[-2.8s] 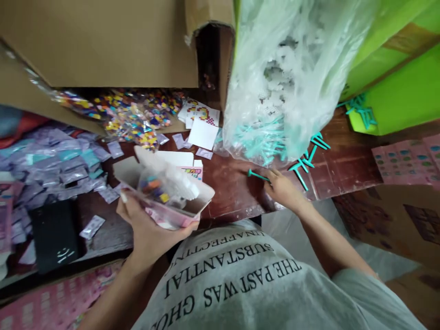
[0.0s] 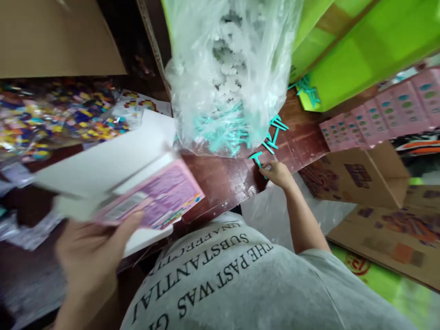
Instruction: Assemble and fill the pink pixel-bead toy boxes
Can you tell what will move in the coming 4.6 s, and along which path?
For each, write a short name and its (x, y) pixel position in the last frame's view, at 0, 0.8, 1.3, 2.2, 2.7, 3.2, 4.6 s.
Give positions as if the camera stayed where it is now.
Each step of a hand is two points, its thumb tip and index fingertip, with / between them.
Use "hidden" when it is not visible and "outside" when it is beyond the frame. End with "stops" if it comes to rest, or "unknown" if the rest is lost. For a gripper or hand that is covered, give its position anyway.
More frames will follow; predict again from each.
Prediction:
pink toy box: (131, 188) (170, 242) (137, 306) (149, 242) (177, 200) (193, 215) (183, 216)
teal toy hammer: (258, 161) (199, 244) outside (136, 254) (175, 191) (192, 199) (180, 215)
left hand: (148, 212)/(128, 194) (175, 260)/(155, 220) (152, 296)/(133, 264) unknown

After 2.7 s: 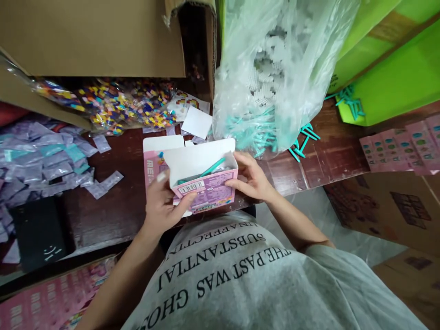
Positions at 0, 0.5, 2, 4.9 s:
pink toy box: (205, 181) (215, 199) (211, 189) (207, 177)
teal toy hammer: (205, 172) (216, 184) (212, 186) (223, 171)
left hand: (196, 195)/(175, 172) (189, 191)/(196, 188) unknown
right hand: (226, 186)/(227, 156) (224, 191)/(222, 183) (231, 169)/(240, 176) (228, 184)/(227, 152)

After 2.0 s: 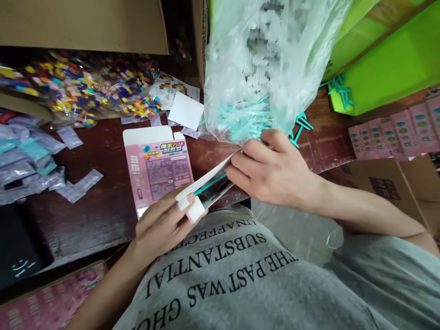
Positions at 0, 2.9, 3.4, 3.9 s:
pink toy box: (210, 188) (203, 174) (212, 185) (211, 191)
teal toy hammer: (210, 184) (220, 166) (221, 165) hidden
right hand: (231, 165)/(240, 171) (226, 179)/(225, 146) (228, 171)/(225, 165) (222, 173)/(226, 169)

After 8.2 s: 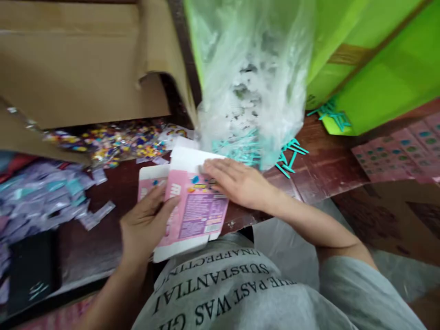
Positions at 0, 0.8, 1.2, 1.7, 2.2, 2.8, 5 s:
pink toy box: (195, 202) (165, 222) (141, 237) (152, 227) (144, 212) (135, 196) (135, 196)
white square card: hidden (175, 153) (175, 153) (175, 153) (181, 151) (171, 152) (244, 133)
small bag of colorful beads: hidden hidden hidden hidden hidden (146, 145) (221, 140)
left hand: (174, 194)/(164, 183) (137, 231)/(133, 208) (95, 229)/(107, 216) (132, 216)/(129, 210) unknown
right hand: (223, 180)/(211, 163) (171, 201)/(162, 189) unknown

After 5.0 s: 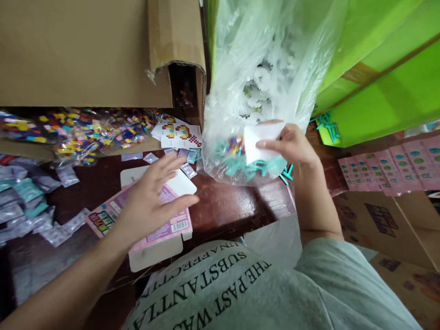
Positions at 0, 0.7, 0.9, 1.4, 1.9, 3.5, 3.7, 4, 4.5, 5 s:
pink toy box: (134, 209) (134, 209) (134, 209) (134, 209) (152, 207) hidden (106, 239) (1, 267) (113, 214) (127, 206)
white square card: (263, 142) (196, 164) (182, 175) (190, 212) (193, 172) hidden hidden hidden hidden hidden
small bag of colorful beads: (235, 147) (185, 189) (171, 200) hidden hidden hidden (146, 211) (86, 208) (140, 199) hidden
white plastic pegboard: hidden (249, 122) (267, 121) (196, 200) (198, 166) hidden (121, 238) (45, 247) (125, 220) hidden
teal toy hammer: hidden hidden hidden hidden hidden (303, 156) (202, 165) (193, 165) (185, 160) (89, 204)
left hand: (197, 194)/(180, 152) (200, 174)/(187, 166) (181, 179)/(172, 174) (185, 210)/(186, 198) (166, 229)/(136, 187) unknown
right hand: (253, 147)/(251, 131) (250, 132)/(249, 120) (250, 137)/(251, 117) (202, 214)/(200, 171) (201, 166)/(207, 156) (303, 177)/(300, 165) (200, 178)/(209, 163) (198, 170)/(201, 165) (186, 167)/(195, 166) (69, 234)/(101, 184)

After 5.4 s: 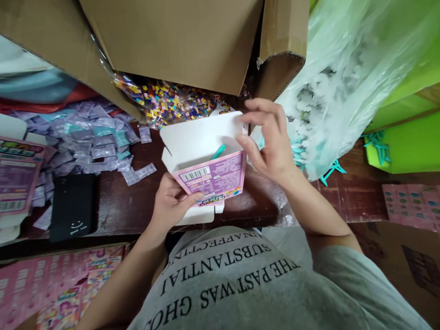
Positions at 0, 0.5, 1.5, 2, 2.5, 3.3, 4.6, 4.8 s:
pink toy box: (208, 163) (232, 202) (237, 212) (368, 207) (363, 207) stops
pink toy box: (201, 210) (201, 210) (201, 210) (199, 193) (197, 182) (216, 198) (219, 190) (219, 190)
teal toy hammer: (219, 151) (243, 189) hidden hidden hidden hidden hidden hidden
left hand: (204, 193)/(186, 178) (216, 194)/(217, 189) (237, 197)/(233, 190) unknown
right hand: (232, 146)/(229, 131) (253, 199)/(249, 193) (270, 198)/(265, 196) (390, 173)/(381, 175) (192, 162)/(187, 154) (233, 182)/(232, 176) (229, 139)/(227, 126) (235, 133)/(230, 125)

